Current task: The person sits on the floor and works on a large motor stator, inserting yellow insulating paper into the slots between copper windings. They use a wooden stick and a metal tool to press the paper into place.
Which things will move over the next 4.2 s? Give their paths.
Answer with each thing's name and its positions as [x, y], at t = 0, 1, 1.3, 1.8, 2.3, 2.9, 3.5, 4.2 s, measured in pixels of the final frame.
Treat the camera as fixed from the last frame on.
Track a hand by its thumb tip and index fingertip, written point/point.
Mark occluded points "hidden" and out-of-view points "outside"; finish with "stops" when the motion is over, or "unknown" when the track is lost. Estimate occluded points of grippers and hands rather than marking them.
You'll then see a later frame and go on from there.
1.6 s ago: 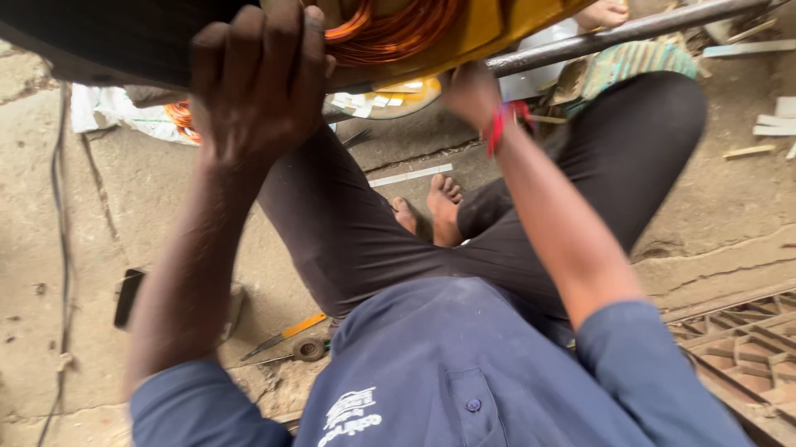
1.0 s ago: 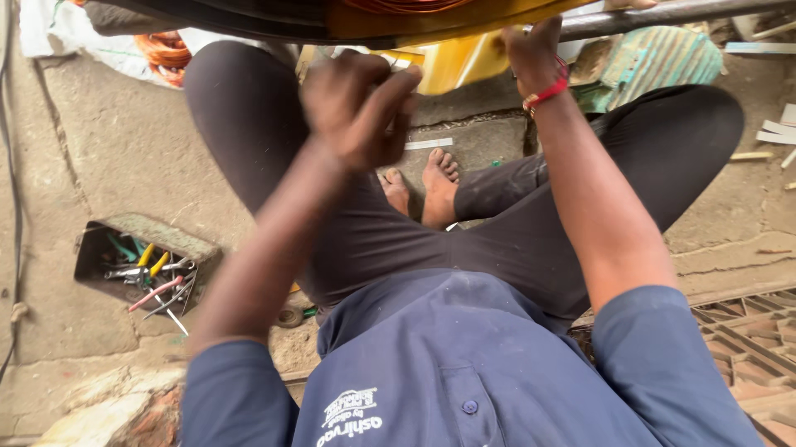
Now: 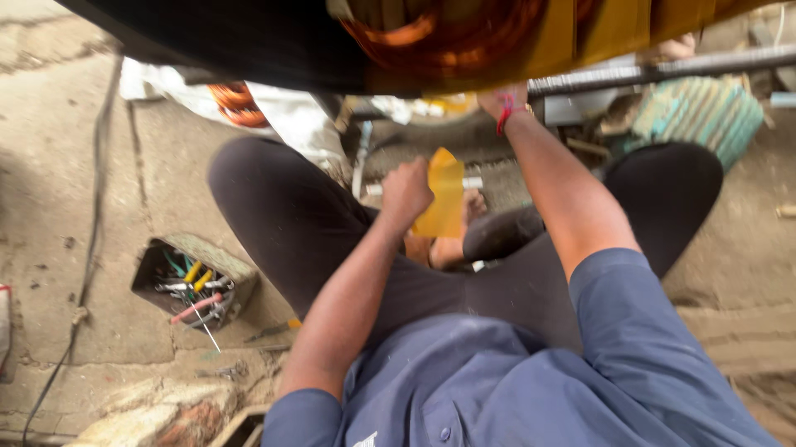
yellow insulating sheet: [443, 196] [462, 204] [464, 165] [504, 232] [480, 314] [497, 285] [492, 282] [515, 260]
brown paper sheet: hidden hidden [569, 152] [557, 267] [536, 289] [556, 262] [541, 275] [536, 199]
left hand: [424, 186]/[421, 175] [439, 182]/[439, 176] [432, 157]/[436, 148] [474, 213]/[491, 206] [511, 263]/[511, 272] [502, 279]/[512, 224] [468, 256]/[509, 237] [504, 252]/[496, 216]
right hand: [478, 87]/[488, 80] [516, 75]/[521, 57] [647, 136]/[637, 129] [577, 247]/[591, 248] [547, 261]/[558, 255] [577, 229]/[592, 226] [557, 241]/[586, 232] [539, 262]/[538, 240]

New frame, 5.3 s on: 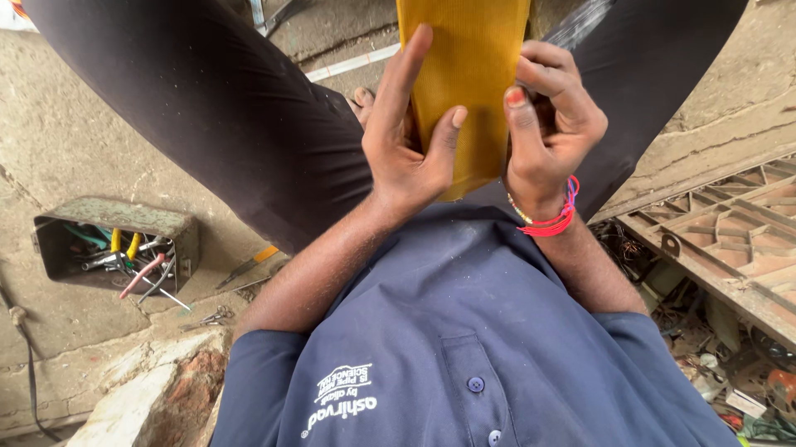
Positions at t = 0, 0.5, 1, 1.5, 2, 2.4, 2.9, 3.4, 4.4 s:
yellow insulating sheet: [464, 81] [461, 85] [477, 71] [477, 74] [470, 53] [485, 65] [481, 63] [474, 10] [433, 157]
left hand: [455, 108]/[415, 40] [459, 104]/[437, 48] [446, 105]/[418, 50] [455, 130]/[441, 43] [456, 130]/[417, 29] [459, 128]/[467, 47] [453, 143]/[455, 52] [368, 51]/outside [401, 192]/[404, 155]
right hand: [514, 90]/[515, 66] [500, 97]/[497, 76] [507, 76]/[520, 57] [505, 87]/[532, 39] [499, 68]/[504, 27] [511, 62]/[521, 30] [500, 66]/[491, 68] [489, 27]/[487, 22] [453, 160]/[454, 158]

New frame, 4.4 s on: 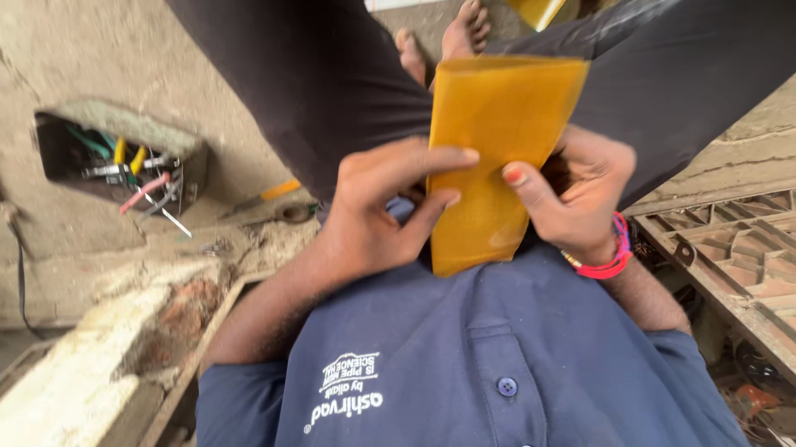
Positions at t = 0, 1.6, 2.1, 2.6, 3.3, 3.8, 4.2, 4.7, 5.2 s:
yellow insulating sheet: [495, 155] outside outside outside outside outside outside outside outside
left hand: [452, 191]/[469, 152] outside unknown
right hand: [514, 162]/[514, 158] outside outside outside outside outside outside outside outside

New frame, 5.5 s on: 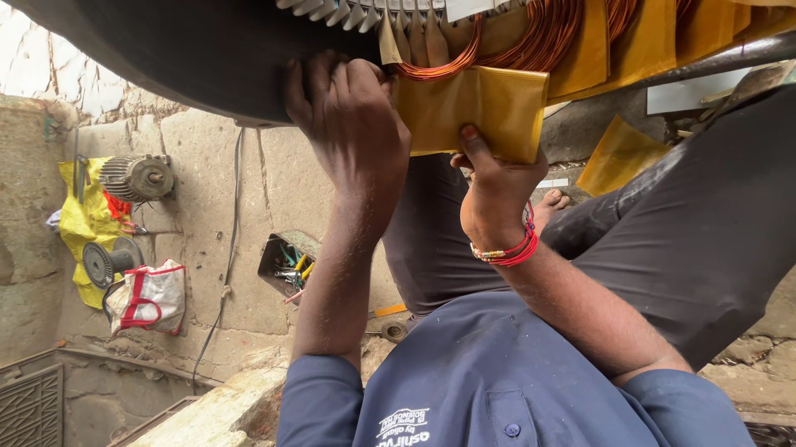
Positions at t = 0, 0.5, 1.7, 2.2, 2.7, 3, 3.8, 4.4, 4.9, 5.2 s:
left hand: [387, 80]/[376, 84] [384, 86]/[371, 69] [408, 54]/[399, 60] unknown
right hand: [471, 126]/[486, 115] [469, 130]/[484, 118] [471, 123]/[484, 111] [481, 120]/[491, 104] [472, 125]/[488, 108] [468, 124]/[487, 102] [466, 126]/[492, 98] [470, 120]/[490, 99] [464, 116]/[485, 96] [465, 115]/[487, 93]

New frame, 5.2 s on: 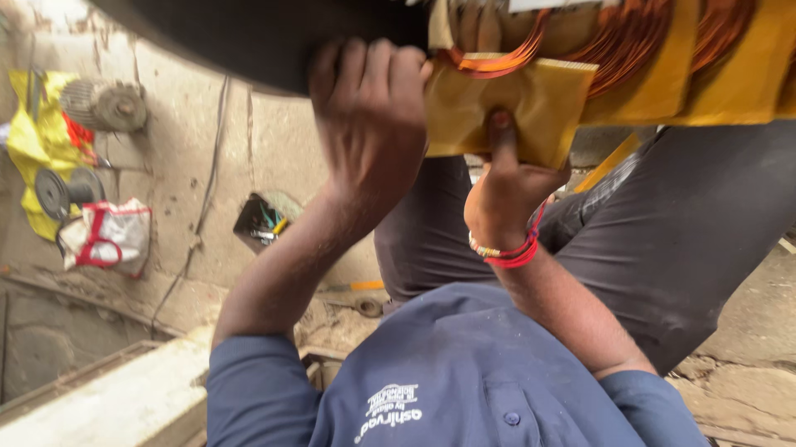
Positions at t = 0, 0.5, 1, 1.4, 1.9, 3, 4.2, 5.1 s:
yellow insulating sheet: [498, 107] [515, 105] [506, 88] [489, 80] [491, 67] [481, 52] [491, 59] [480, 48]
left hand: [422, 64]/[411, 70] [425, 49]/[419, 59] [428, 50]/outside [449, 123]/[464, 94] [459, 116]/[470, 88] [447, 98]/[460, 68] [430, 83]/[427, 85] [442, 44]/[441, 8]
right hand: [498, 114]/[527, 95] [504, 108]/[529, 93] [520, 114]/[523, 114] [525, 109]/[528, 108] [538, 108]/[537, 121] [526, 106]/[574, 19] [587, 76]/[595, 23] [483, 43]/[496, 13]

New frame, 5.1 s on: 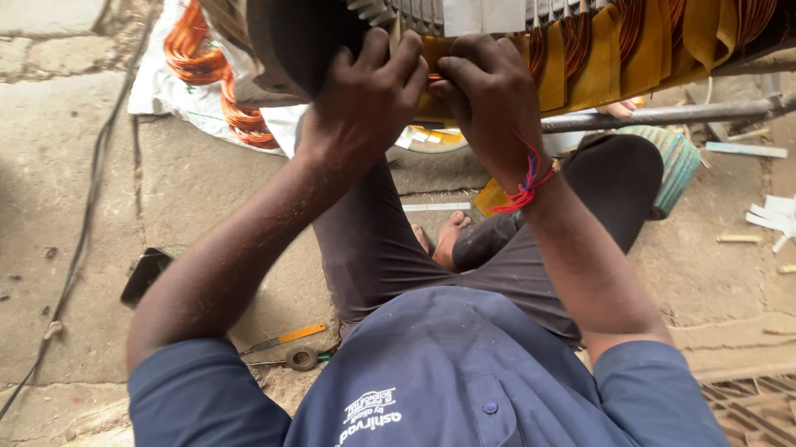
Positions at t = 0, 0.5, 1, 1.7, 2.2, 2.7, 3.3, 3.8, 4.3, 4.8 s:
yellow insulating sheet: [435, 87] [456, 60] [458, 65] [435, 68] [460, 92] [456, 93] [465, 108] [470, 101] [449, 89] [446, 91]
left hand: [406, 83]/[406, 58] [437, 56]/[431, 58] [429, 76]/[426, 72] [404, 83]/[392, 87] [418, 101]/[412, 79] [428, 104]/[423, 99] [413, 118]/[408, 111] [410, 113]/[404, 96] [420, 111]/[413, 91] [424, 105]/[416, 94]
right hand: [438, 83]/[445, 64] [489, 76]/[492, 58] [481, 82]/[485, 63] [463, 84]/[471, 66] [465, 98]/[472, 90] [460, 101]/[466, 96] [454, 101]/[458, 88] [560, 117]/[551, 134] [447, 100]/[458, 84] [444, 99]/[457, 99]

